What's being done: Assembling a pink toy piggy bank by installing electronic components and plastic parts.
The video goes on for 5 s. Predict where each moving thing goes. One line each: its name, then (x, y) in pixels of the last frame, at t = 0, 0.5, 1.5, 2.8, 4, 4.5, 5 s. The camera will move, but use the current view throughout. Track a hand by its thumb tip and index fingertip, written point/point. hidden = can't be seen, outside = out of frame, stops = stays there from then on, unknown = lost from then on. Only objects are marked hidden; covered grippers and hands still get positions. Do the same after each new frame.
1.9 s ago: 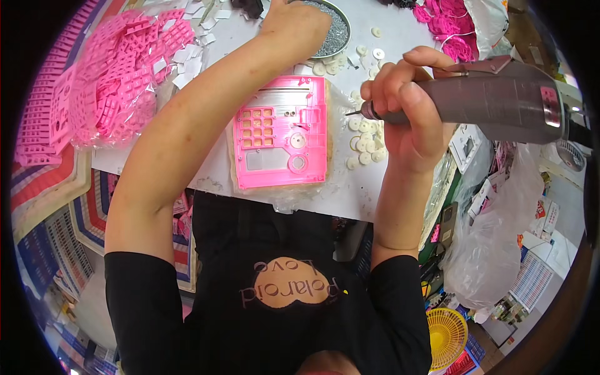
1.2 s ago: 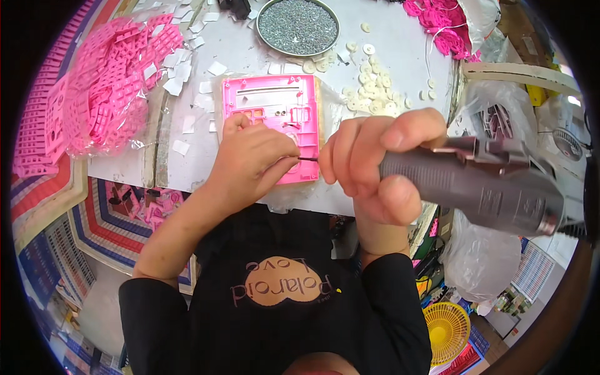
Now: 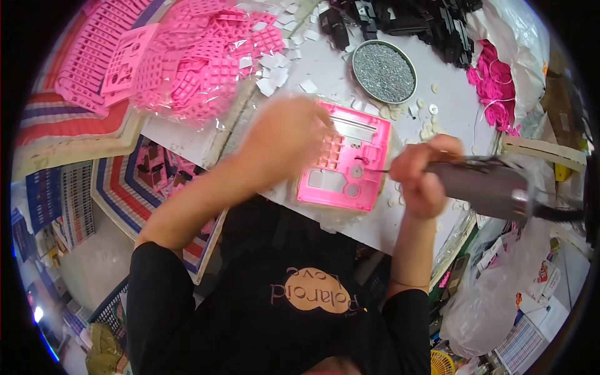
grey electric screwdriver: (478, 186) (532, 159) stops
pink keypad button piece: hidden (202, 70) (328, 150) stops
left hand: (320, 155)/(323, 134) (223, 63)/(213, 56) (303, 179)/(320, 164) outside outside outside (386, 59)/(406, 55)
right hand: (429, 182)/(431, 137) (460, 157)/(519, 160) (333, 152)/(347, 122) (306, 224)/(318, 160) (318, 220)/(327, 175) (341, 279)/(345, 273) (297, 320)/(291, 316)

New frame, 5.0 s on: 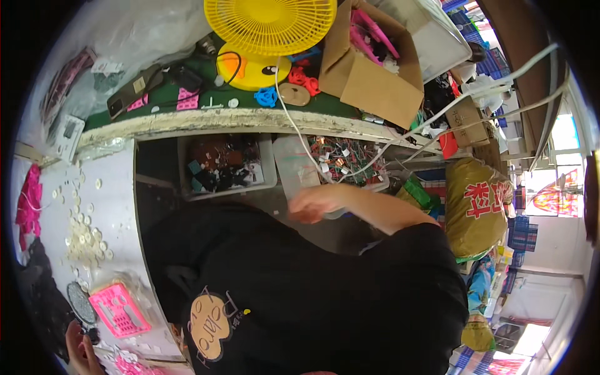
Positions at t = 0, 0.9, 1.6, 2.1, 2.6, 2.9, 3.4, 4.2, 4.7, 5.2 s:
large green circuit board panel with wires: hidden (350, 167) (351, 160) (387, 155) (412, 159) (407, 167) (410, 165) (368, 178) (343, 188) (319, 192)
left hand: (81, 337)/(72, 323) (92, 336)/(82, 321) (86, 307)/(78, 294) (101, 298)/(91, 288) (112, 297)/(102, 286) (112, 299)/(102, 289) (117, 289)/(109, 276) (329, 239)/(325, 227) (304, 206)/(294, 197) (303, 186)/(304, 176)
right hand: (298, 214)/(298, 220) (356, 167)/(356, 144) (360, 175)/(361, 161) (402, 158)/(406, 144) (429, 163)/(433, 154) (423, 178)/(426, 172) (424, 182)/(427, 176) (377, 203)/(385, 196) (337, 221)/(347, 200) (381, 158)/(379, 164)

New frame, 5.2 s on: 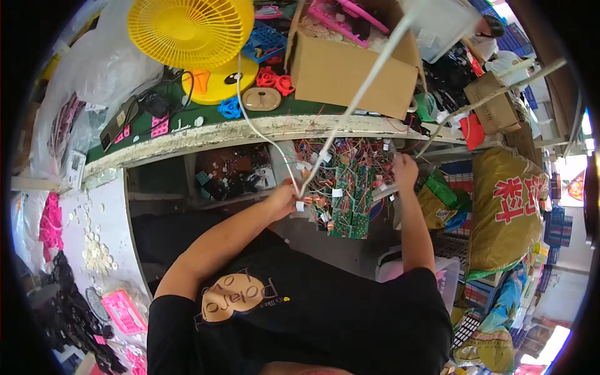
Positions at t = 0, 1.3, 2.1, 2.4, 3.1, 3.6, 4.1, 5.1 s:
clear plastic bin of wired circuit boards: (342, 171) (307, 167) (232, 173) (239, 173) (222, 175) stops
large green circuit board panel with wires: (345, 199) (345, 199) (345, 199) (345, 199) (240, 194) (214, 187) (205, 188) (210, 190)
left hand: (299, 194)/(302, 182) (253, 188)/(250, 179) (175, 189)/(175, 179) (190, 193)/(192, 195) (174, 205)/(166, 194) (179, 225)/(177, 211) (183, 189)/(181, 189) (188, 198)/(182, 194)
right hand: (393, 155)/(393, 161) (378, 115)/(378, 116) (295, 123)/(296, 120) (289, 130)/(290, 127) (251, 192)/(253, 192) (227, 177)/(224, 180) (234, 180)/(234, 187) (249, 180)/(250, 180)

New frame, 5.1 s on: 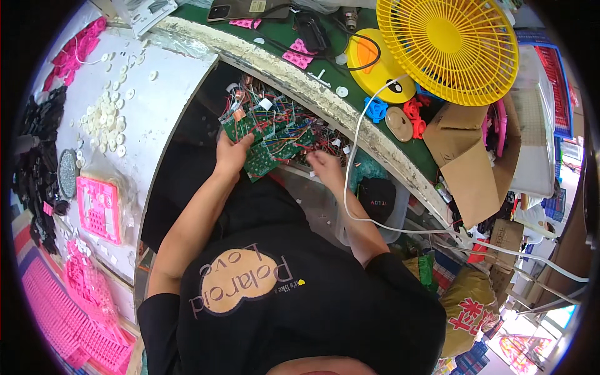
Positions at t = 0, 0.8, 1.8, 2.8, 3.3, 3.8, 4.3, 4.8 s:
large green circuit board panel with wires: (267, 139) (263, 135) (222, 187) (75, 238) (42, 259) (51, 264) (58, 286) (60, 273)
left hand: (251, 135)/(245, 125) (244, 132)/(239, 125) (177, 207)/(192, 188) (63, 273)/(60, 255) (62, 335)/(46, 300) (60, 287)/(60, 291) (62, 309)/(57, 307) (59, 286)/(58, 289)
right hand: (308, 158)/(307, 157) (317, 149)/(316, 148) (297, 156)/(294, 152) (51, 221)/(54, 206) (33, 230)/(33, 224) (35, 247)/(31, 234) unknown

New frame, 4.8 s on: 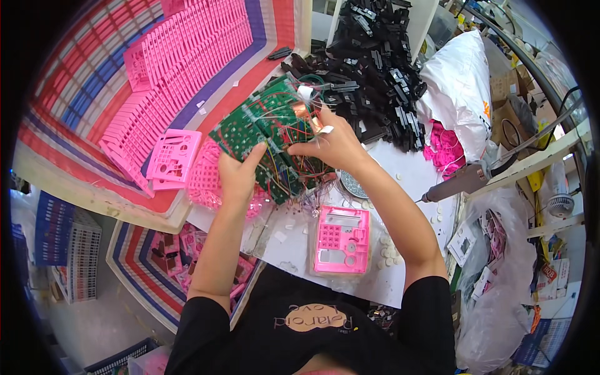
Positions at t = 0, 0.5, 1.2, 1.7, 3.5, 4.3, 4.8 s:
large green circuit board panel with wires: (272, 141) (299, 133) (286, 102) (304, 114) (313, 110) (310, 117) (300, 117)
left hand: (264, 144)/(256, 132) (268, 123)/(275, 116) (252, 107)/(257, 97) (228, 129)/(262, 117) (284, 97)/(271, 93) (284, 104)/(274, 97) (282, 105)/(269, 100)
right hand: (294, 151)/(306, 111) (303, 125)/(307, 100) (359, 127)/(359, 115) (340, 117)/(336, 106) (325, 119)/(344, 99) (307, 107)/(300, 71) (295, 111)/(298, 93)

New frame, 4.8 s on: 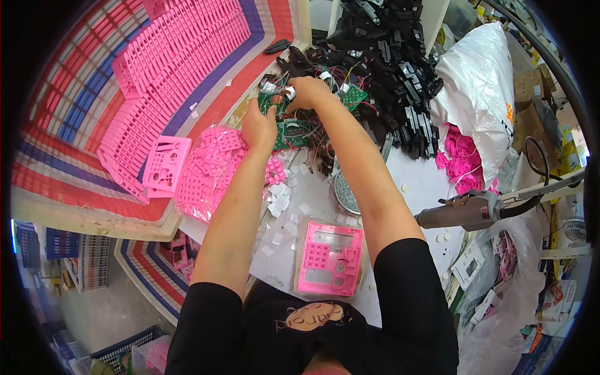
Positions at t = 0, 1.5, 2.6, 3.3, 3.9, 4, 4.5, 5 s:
large green circuit board panel with wires: (291, 122) (296, 147) stops
small green and brown circuit board with wires: hidden (249, 129) (326, 253) (307, 244) (309, 256) (308, 255) (305, 306) (324, 309)
left hand: (274, 107)/(260, 101) (252, 127)/(239, 106) (303, 246)/(325, 254) (302, 254)/(306, 247) (305, 263)/(320, 248) (300, 264)/(315, 248) (292, 306)/(296, 301) (308, 312)/(316, 307)
right hand: (289, 112)/(294, 91) (357, 192)/(368, 164) (347, 251)/(339, 244) (351, 254)/(350, 235) (343, 253)/(322, 242) (341, 251)/(320, 241) (407, 325)/(404, 298) (344, 321)/(328, 294)

